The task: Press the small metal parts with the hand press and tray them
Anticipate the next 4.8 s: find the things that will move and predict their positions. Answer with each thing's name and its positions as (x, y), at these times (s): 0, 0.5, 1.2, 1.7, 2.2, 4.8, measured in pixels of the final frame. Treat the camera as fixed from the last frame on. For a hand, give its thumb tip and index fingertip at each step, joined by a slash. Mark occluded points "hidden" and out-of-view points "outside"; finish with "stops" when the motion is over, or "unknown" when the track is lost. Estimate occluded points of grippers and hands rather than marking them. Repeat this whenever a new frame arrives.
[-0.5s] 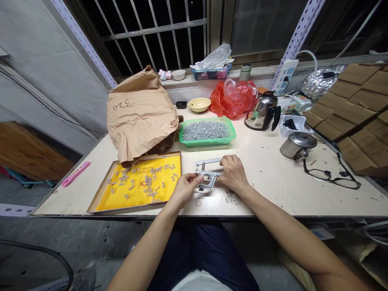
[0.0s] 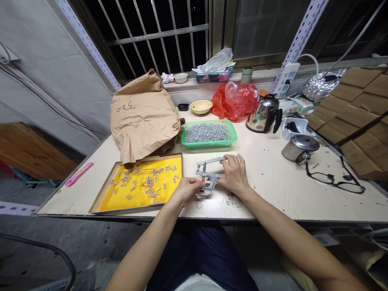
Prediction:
small metal part: hidden hidden (159, 177) (166, 173) (205, 181) hidden
left hand: (207, 183)/(205, 187) (192, 140)/(192, 140) (159, 177)/(155, 180) (169, 174)/(168, 178) (207, 181)/(205, 184) unknown
right hand: (214, 172)/(221, 165) (215, 169)/(227, 156) (215, 172)/(225, 159) stops

